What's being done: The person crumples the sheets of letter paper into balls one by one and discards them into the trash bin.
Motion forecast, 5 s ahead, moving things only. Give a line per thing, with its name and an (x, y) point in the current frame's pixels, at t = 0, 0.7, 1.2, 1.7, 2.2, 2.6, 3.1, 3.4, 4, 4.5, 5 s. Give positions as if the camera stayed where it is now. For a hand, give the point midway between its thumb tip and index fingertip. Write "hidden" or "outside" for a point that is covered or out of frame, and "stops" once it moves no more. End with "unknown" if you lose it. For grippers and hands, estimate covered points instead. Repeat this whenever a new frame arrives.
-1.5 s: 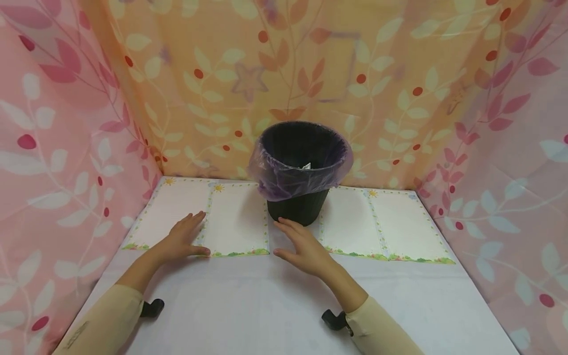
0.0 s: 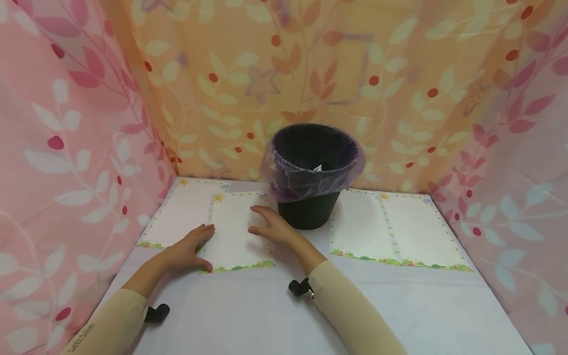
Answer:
white letter paper with decorated border: (241, 230) (239, 231) (238, 232) (237, 232) (237, 231) (235, 230) (234, 229) (232, 226) (225, 220) (220, 215) (229, 211)
right hand: (248, 219) (245, 208) (249, 211) (248, 212) (247, 211) (251, 204) (253, 209) (251, 208) (244, 203) (243, 202) (261, 202)

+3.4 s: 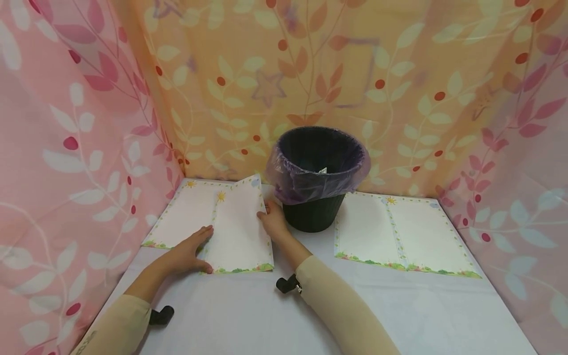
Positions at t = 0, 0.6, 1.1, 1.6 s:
white letter paper with decorated border: (237, 227) (230, 221) (226, 216) (234, 211)
left hand: (210, 251) (201, 229) (194, 220) (197, 217)

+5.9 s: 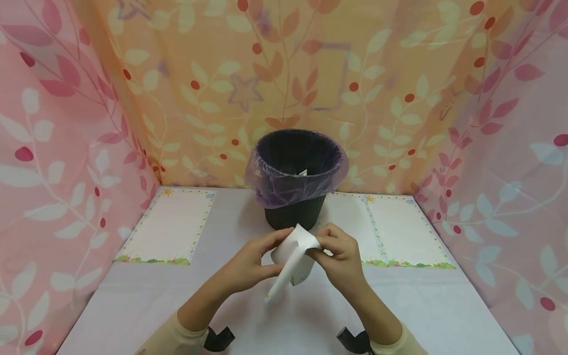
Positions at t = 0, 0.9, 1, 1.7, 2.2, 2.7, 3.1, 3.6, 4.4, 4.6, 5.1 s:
white letter paper with decorated border: (294, 256) (278, 249) (279, 249) (290, 255) (297, 251) (296, 255) (296, 260) (290, 254) (301, 250) (293, 248) (290, 251)
left hand: (291, 252) (274, 252) (276, 253) (286, 267) (286, 250) (289, 252) (283, 258) (274, 247) (293, 252) (290, 248) (281, 251)
right hand: (303, 252) (284, 262) (285, 259) (290, 251) (292, 252) (293, 254) (289, 253) (291, 253) (303, 242) (295, 236) (289, 255)

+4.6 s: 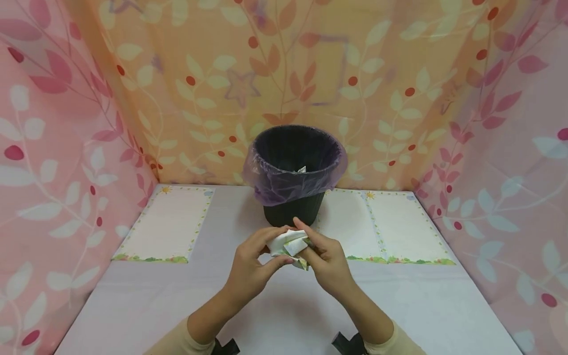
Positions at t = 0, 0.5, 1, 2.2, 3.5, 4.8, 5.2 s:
left hand: (288, 247) (279, 250) (286, 248) (290, 257) (283, 247) (279, 255) (287, 252)
right hand: (293, 235) (287, 255) (296, 251) (298, 250) (285, 252) (283, 260) (288, 253)

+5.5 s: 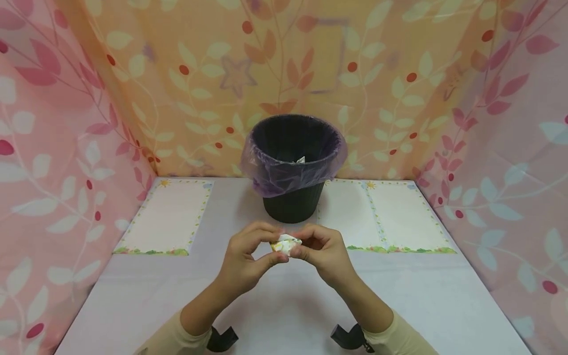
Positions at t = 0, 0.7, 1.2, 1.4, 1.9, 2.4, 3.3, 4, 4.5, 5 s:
white letter paper with decorated border: (286, 244) (286, 236) (288, 235) (286, 237) (287, 235) (295, 226) (295, 218) (302, 215) (308, 199) (315, 165)
left hand: (286, 252) (282, 242) (284, 241) (283, 242) (282, 239) (276, 222) (256, 149) (265, 145) stops
right hand: (289, 250) (283, 241) (288, 242) (286, 243) (287, 239) (297, 230) (299, 218) (308, 218) (315, 201) (321, 165)

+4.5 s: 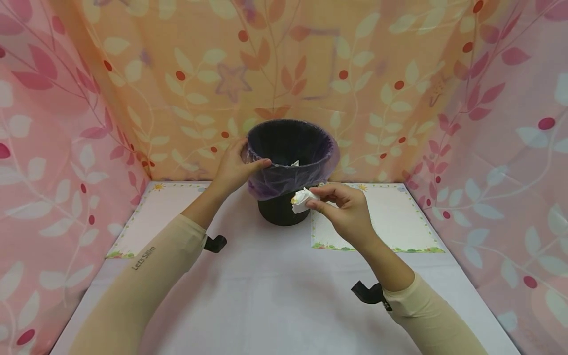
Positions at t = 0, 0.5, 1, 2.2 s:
white letter paper with decorated border: (303, 200) (309, 168) (306, 135) (293, 115)
right hand: (309, 202) (314, 167) (309, 130) (293, 109)

